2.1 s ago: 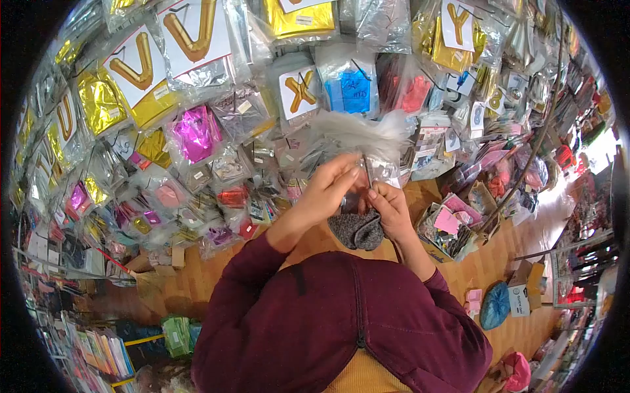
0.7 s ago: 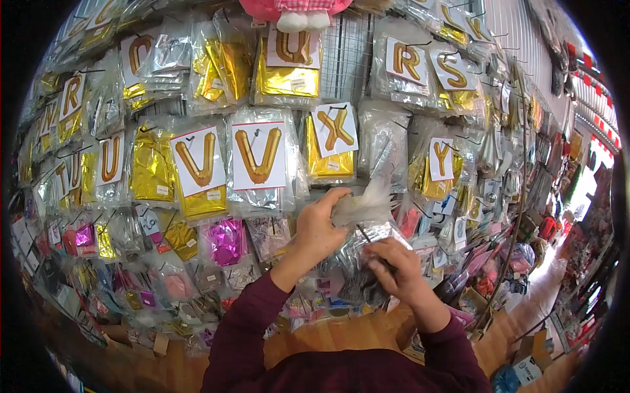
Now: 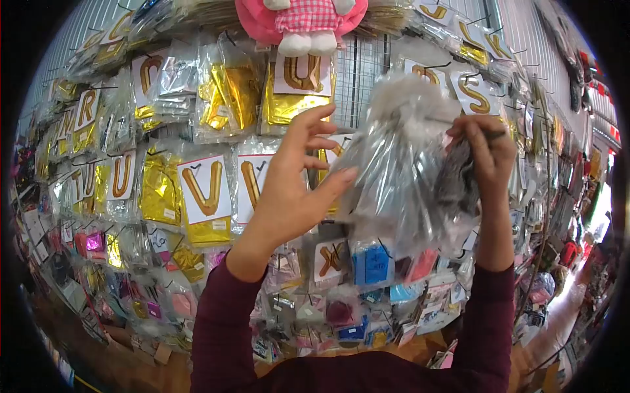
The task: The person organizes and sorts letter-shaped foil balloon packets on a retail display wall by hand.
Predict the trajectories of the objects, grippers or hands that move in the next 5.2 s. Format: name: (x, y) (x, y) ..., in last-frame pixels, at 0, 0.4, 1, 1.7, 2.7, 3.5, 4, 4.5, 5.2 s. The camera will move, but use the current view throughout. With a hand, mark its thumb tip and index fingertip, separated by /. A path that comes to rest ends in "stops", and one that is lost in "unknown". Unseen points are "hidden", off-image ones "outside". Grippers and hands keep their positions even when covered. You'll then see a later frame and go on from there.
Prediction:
bundle of silver foil balloon packets: (402, 167) (398, 79) (376, 63) (376, 65) (366, 73) (389, 68) stops
grey knitted cloth: (456, 179) (431, 52) (396, 29) (391, 28) (371, 56) (372, 130) (427, 221) (479, 283) (480, 330)
left hand: (354, 175)/(329, 111) (271, 218)/(272, 180) (176, 292)/(179, 286) (172, 297)/(178, 295) (200, 331)/(201, 326) (219, 350)/(225, 354) (261, 349)/(265, 352) (433, 200)/(434, 173) (440, 105)/(428, 80)
right hand: (470, 124)/(460, 123) (436, 23)/(432, 24) (389, 13)/(389, 13) (386, 13)/(389, 14) (387, 32)/(385, 30) (376, 90)/(375, 86) (421, 192)/(421, 185) (485, 262)/(483, 265) (487, 316)/(486, 320)

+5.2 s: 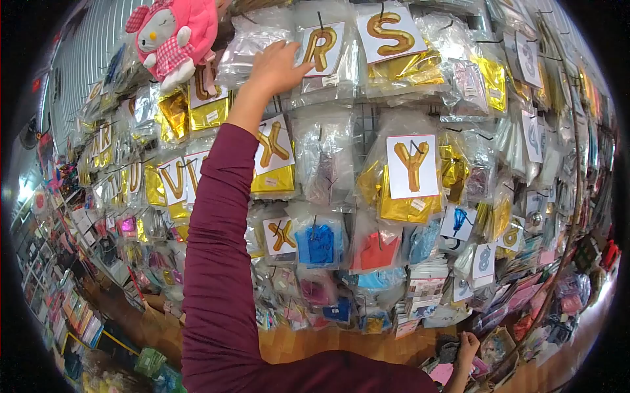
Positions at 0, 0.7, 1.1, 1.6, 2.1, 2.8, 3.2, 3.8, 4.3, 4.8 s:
grey knitted cloth: (448, 349) (439, 356) (444, 359) (453, 366) (439, 362) (446, 301) (369, 260) hidden hidden hidden
bundle of balloon packets with gold letter R card: (323, 55) (323, 55) (325, 49) (321, 50) (313, 57) (254, 223) (294, 275) (363, 307) (352, 332) (349, 335)
left hand: (312, 66)/(298, 44) (355, 59)/(336, 49) (330, 9)/(328, 31) (299, 10)/(320, 22) (272, 49)/(304, 45) (219, 212)/(231, 197) (273, 275)/(288, 264) (347, 328)/(344, 306) (355, 329)/(381, 280) (352, 329)/(351, 282)
right hand: (463, 333)/(459, 339) (455, 340)/(452, 346) (460, 345)/(457, 350) (470, 353)/(468, 360) (454, 348)/(453, 354) (462, 289)/(454, 286) (384, 254)/(385, 231) (375, 289)/(367, 282) (362, 304)/(359, 295) (355, 299)/(349, 297)

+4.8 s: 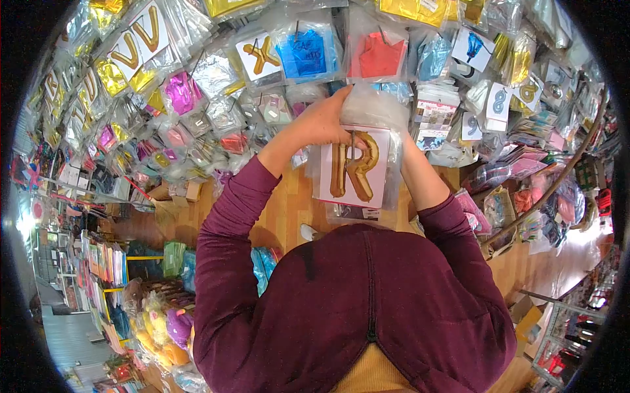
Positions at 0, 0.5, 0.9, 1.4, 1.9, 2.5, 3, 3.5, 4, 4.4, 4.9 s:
grey knitted cloth: hidden (391, 97) (412, 102) (357, 127) (347, 136) (396, 111) (314, 107) (324, 112) (333, 117) (389, 130) (370, 158)
bundle of balloon packets with gold letter R card: (356, 157) (351, 157) (353, 138) (354, 139) (357, 138) (356, 136) (356, 163) (367, 156) (367, 169) (369, 170) (331, 155)
left hand: (360, 145)/(351, 85) (348, 140)/(346, 130) (340, 126)/(342, 125) (341, 135)/(348, 131) (335, 143)/(340, 137) (336, 132)/(327, 118) (346, 125)/(348, 117) (350, 135)/(352, 119) (341, 127)/(353, 129) (342, 147)/(355, 147) (303, 141)/(326, 139)
right hand: (359, 110)/(351, 107) (408, 82)/(405, 86) (434, 81)/(430, 80) (362, 138)/(359, 118) (358, 161)/(352, 142) (407, 108)/(402, 95) (336, 122)/(326, 109) (376, 105)/(372, 109) (353, 126)/(348, 116) (382, 113)/(389, 113) (372, 134)/(373, 144)

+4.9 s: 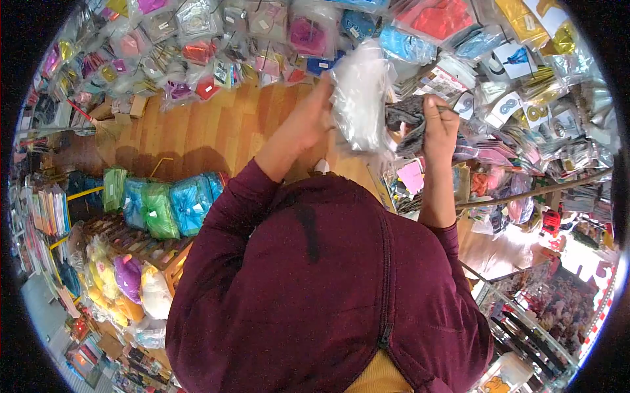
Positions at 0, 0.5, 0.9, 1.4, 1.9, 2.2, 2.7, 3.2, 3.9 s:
grey knitted cloth: (407, 124) (335, 138) (330, 113) (407, 106) (318, 71) (334, 66) (436, 110) (334, 60) (397, 129)
bundle of balloon packets with gold letter R card: (362, 103) (316, 128) (339, 114) (356, 118) (340, 109) (328, 103) (315, 105) (316, 111) (313, 114)
left hand: (334, 75)/(356, 79) (322, 109)/(335, 107) (323, 120)/(329, 115) (329, 116)/(336, 114) unknown
right hand: (421, 100)/(414, 109) (324, 112)/(329, 107) (340, 111)/(341, 97) (413, 108)/(413, 98) (329, 107)/(327, 82) (350, 94)/(351, 69) (440, 106)/(437, 98) (334, 100)/(341, 73) (415, 121)/(399, 124)

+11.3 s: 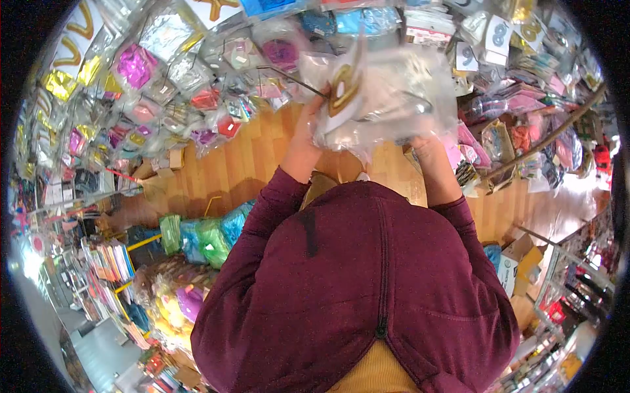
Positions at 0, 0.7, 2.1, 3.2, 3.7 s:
grey knitted cloth: hidden (413, 104) (386, 121) (395, 88) (373, 108)
bundle of balloon packets with gold letter R card: (379, 98) (351, 100) (317, 89) (328, 100) (324, 121)
left hand: (314, 90)/(337, 83) (331, 84)/(323, 77) (286, 82)/(303, 81) (317, 99)/(310, 87) (306, 123)/(311, 111)
right hand: (386, 100)/(377, 92) (406, 111)/(405, 79) (396, 121)/(388, 105) (403, 105)/(401, 73) (374, 110)/(366, 95)

